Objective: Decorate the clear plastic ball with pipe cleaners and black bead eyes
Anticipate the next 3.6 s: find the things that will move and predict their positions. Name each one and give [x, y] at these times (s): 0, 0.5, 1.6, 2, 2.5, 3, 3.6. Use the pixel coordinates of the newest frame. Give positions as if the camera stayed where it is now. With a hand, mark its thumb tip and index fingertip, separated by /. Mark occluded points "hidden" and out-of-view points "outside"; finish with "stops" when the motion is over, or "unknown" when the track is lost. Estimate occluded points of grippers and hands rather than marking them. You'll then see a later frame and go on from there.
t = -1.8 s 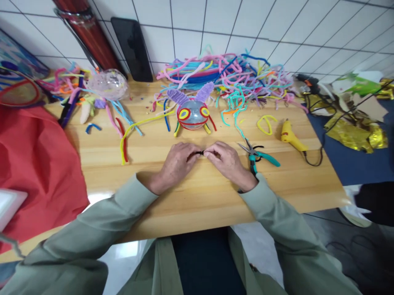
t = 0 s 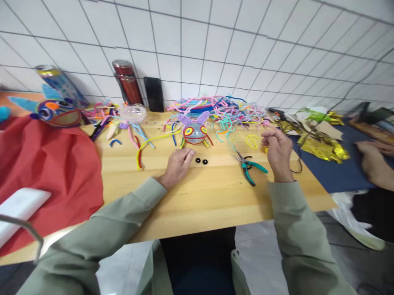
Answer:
left hand: [193, 152]/[192, 160] [193, 140]/[182, 124] [197, 150]/[187, 133] [198, 151]/[189, 138] stops
right hand: [267, 140]/[261, 137] [210, 136]/[211, 128] [222, 150]/[219, 153] [221, 154]/[217, 159] [218, 157]/[212, 161] [216, 160]/[208, 163] [229, 146]/[225, 147]

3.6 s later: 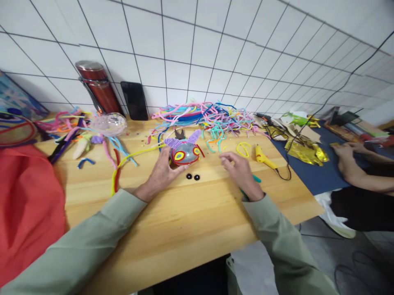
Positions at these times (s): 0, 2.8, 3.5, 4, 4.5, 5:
right hand: [222, 159]/[218, 159] [243, 145]/[239, 149] [203, 181]/[202, 178] [248, 168]/[248, 164] [242, 177]/[243, 169] [252, 171]/[253, 164]

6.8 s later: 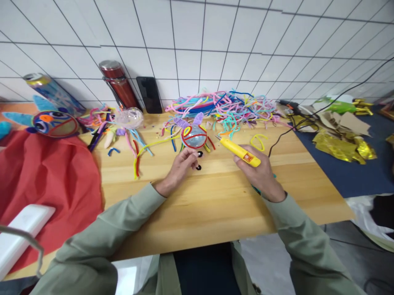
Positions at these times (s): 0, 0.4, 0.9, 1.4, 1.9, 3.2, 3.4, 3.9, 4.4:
yellow hot glue gun: [239, 152] [227, 159] [222, 162] [222, 162] [222, 163] [222, 163] [223, 162] [231, 156] [264, 149]
right hand: [235, 158]/[233, 154] [224, 165]/[223, 161] [222, 168]/[222, 168] [222, 168]/[224, 171] [222, 169]/[224, 171] [222, 169]/[225, 171] [223, 168]/[225, 171] [229, 163]/[232, 164] [266, 159]/[266, 152]

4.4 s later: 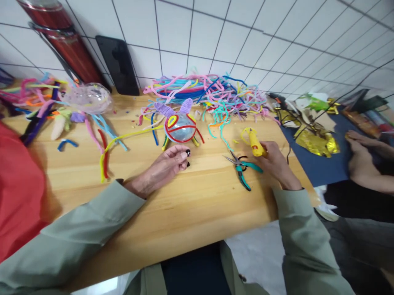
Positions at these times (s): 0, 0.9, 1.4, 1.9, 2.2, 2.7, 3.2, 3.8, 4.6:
black bead eye: [188, 152] [189, 155] [190, 155] [191, 156] [191, 156] [191, 156] [192, 158] [192, 158] [192, 161]
yellow hot glue gun: [254, 143] [261, 151] stops
left hand: [187, 156]/[187, 150] [188, 158]/[189, 154] [188, 159]/[190, 154] [189, 159]/[191, 155] [189, 160]/[193, 156] [189, 159]/[193, 156] [190, 161]/[193, 159] [190, 160]/[193, 157] [194, 165]/[193, 161]
right hand: [254, 153]/[254, 147] [197, 156]/[191, 158] [196, 158]/[192, 160] [196, 158]/[192, 159] [197, 159]/[193, 161] [197, 160]/[193, 161] [198, 161]/[193, 164] stops

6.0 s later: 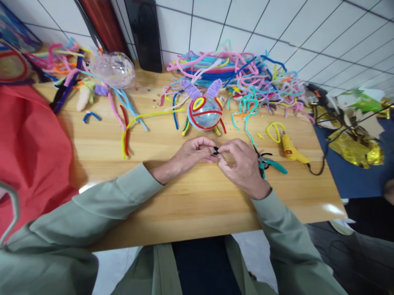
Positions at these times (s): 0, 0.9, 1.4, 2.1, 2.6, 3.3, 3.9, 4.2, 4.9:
left hand: [219, 151]/[214, 148] [221, 155]/[217, 152] [218, 154]/[215, 151] [217, 153]/[216, 151] [218, 154]/[216, 152] [220, 155]/[215, 153] [221, 152]/[215, 157] [221, 154]/[214, 159] [222, 156]/[212, 159]
right hand: [222, 155]/[218, 154] [221, 155]/[219, 158] [222, 158]/[219, 161] [226, 154]/[223, 155] [231, 149]/[230, 152] [218, 156]/[219, 155] [219, 155]/[218, 154] stops

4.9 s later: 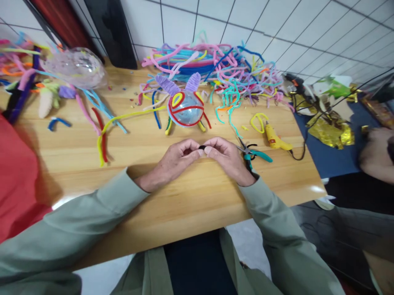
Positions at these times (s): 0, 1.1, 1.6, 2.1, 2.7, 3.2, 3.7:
black bead eye: [202, 147] [198, 148] [200, 143] [195, 139] stops
yellow hot glue gun: [275, 140] [275, 140] [272, 136] [265, 133] [231, 144] [228, 147] [228, 146]
left hand: [206, 152]/[198, 156] [203, 154]/[192, 153] [204, 147]/[197, 147] [198, 141]/[188, 142] [197, 137]/[190, 140] stops
right hand: [204, 148]/[204, 149] [249, 151]/[249, 154] [278, 147]/[276, 136] [256, 143]/[256, 142] [227, 152]/[226, 154] [223, 154]/[227, 157] [224, 154]/[228, 157]

